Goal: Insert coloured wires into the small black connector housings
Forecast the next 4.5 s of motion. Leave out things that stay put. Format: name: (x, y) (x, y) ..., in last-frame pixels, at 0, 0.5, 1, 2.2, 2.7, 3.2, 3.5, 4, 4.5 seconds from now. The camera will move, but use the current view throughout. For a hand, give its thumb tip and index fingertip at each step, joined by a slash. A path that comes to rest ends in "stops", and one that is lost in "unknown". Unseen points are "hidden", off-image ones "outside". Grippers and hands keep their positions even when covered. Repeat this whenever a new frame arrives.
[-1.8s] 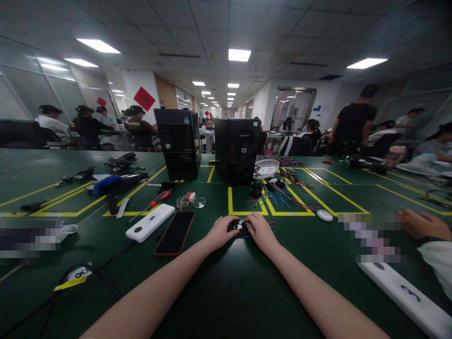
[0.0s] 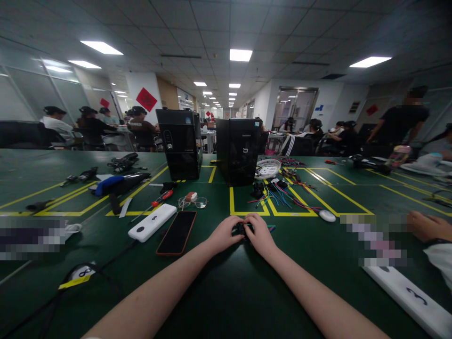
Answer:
small black connector housing: (240, 228) (238, 223) (237, 222) (244, 226) (279, 225) (311, 224) stops
bunch of coloured wires: (268, 228) (250, 234) (248, 235) (255, 232) hidden hidden hidden hidden hidden
left hand: (244, 237)/(247, 223) (237, 228)/(238, 216) (233, 225)/(234, 209) (239, 233)/(244, 212) (239, 231)/(242, 212) (239, 230)/(242, 213) (240, 230)/(243, 214) stops
right hand: (247, 226)/(244, 225) (250, 223)/(247, 222) (246, 241)/(244, 233) (248, 231)/(252, 218) unknown

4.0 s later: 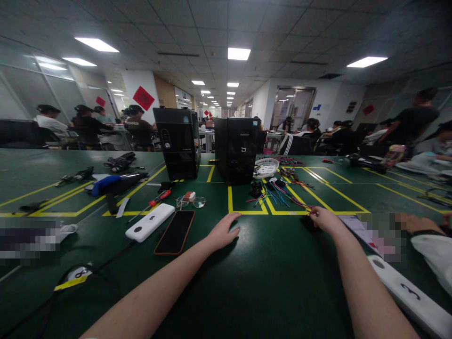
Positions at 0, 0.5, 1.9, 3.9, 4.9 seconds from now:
small black connector housing: (308, 222) (308, 222) (311, 222) (305, 218) (282, 211)
bunch of coloured wires: hidden hidden (317, 234) (314, 232) (288, 215)
right hand: (311, 215)/(309, 216) (309, 216)/(306, 216) (319, 223)/(316, 223) (307, 213)/(309, 217) (283, 215)/(282, 203)

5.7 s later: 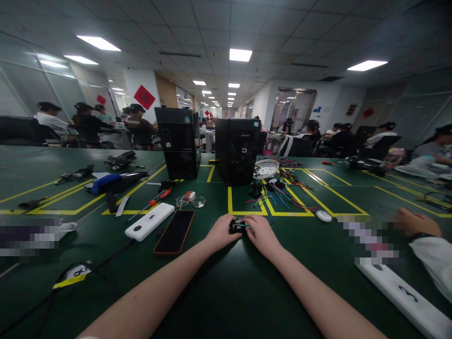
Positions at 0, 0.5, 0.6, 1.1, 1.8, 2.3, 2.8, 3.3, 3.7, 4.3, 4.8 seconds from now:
bunch of coloured wires: (247, 225) (262, 226) (264, 226) (265, 226) (260, 226) (260, 228) (260, 228) (261, 229) (266, 228) stops
left hand: (240, 235)/(238, 222) (237, 229)/(238, 220) (237, 229)/(238, 218) (238, 230)/(240, 216) (234, 227)/(232, 218) (236, 231)/(235, 220) stops
right hand: (248, 229)/(242, 221) (242, 230)/(237, 224) (241, 230)/(237, 224) (244, 222)/(239, 221) (243, 227)/(239, 224) (248, 223)/(243, 223) (249, 223)/(245, 225) (250, 222)/(247, 222) (242, 225)/(239, 221) (240, 220)/(238, 221) (243, 218)/(239, 219)

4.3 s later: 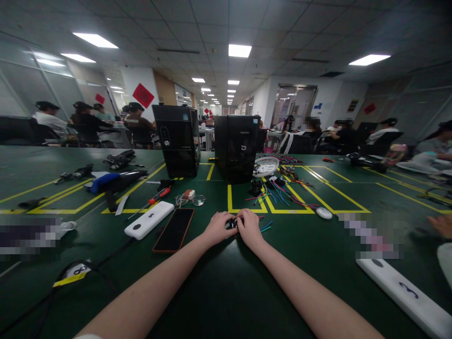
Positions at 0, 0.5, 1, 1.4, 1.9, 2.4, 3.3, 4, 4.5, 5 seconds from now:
small black connector housing: (233, 223) (233, 223) (232, 220) (233, 221) (233, 220) (233, 220) (234, 220) (269, 217) (313, 222) (313, 222)
bunch of coloured wires: (265, 226) (265, 226) (250, 230) (247, 235) (257, 242) (259, 242) (245, 229) hidden hidden hidden
left hand: (237, 229)/(237, 221) (238, 229)/(237, 221) (232, 222)/(232, 211) (232, 222)/(231, 210) (231, 223)/(231, 210) (231, 223)/(231, 209) (232, 224)/(233, 211) (235, 225)/(237, 209) (236, 224)/(238, 209) (236, 225)/(240, 213)
right hand: (240, 218)/(237, 219) (242, 216)/(239, 217) (241, 228)/(238, 229) (248, 236)/(246, 235) (248, 223)/(244, 224) (264, 247)/(254, 238) (248, 232)/(246, 228) (271, 221)/(277, 221) (315, 213)/(319, 216) (315, 215)/(310, 214)

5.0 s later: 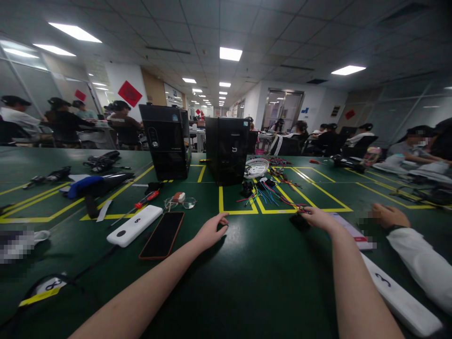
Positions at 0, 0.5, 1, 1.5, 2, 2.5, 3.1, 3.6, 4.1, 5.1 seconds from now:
small black connector housing: (299, 221) (299, 220) (299, 220) (299, 220) (297, 219) (299, 219) (300, 218) (298, 218) (261, 218) (226, 229)
bunch of coloured wires: hidden hidden hidden hidden hidden hidden (304, 229) (305, 228) (267, 221) (256, 226)
left hand: (226, 226)/(230, 214) (226, 227)/(231, 215) (226, 227)/(231, 215) (226, 227)/(230, 215) (226, 227)/(230, 216) (226, 227)/(230, 216) (226, 227)/(231, 217) (226, 227)/(230, 219) (228, 230)/(231, 218) (232, 236)/(230, 226)

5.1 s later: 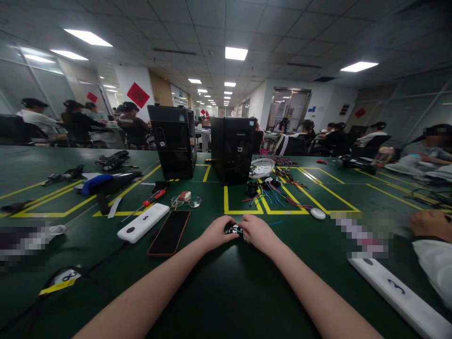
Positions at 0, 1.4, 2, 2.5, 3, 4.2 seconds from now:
left hand: (238, 236)/(236, 226) (227, 217)/(231, 219) (230, 219)/(234, 223) (235, 231)/(237, 220) stops
right hand: (242, 229)/(238, 229) (236, 231)/(230, 224) (233, 231)/(229, 228) (238, 228)/(236, 227) (239, 227)/(236, 227) (240, 224)/(237, 225)

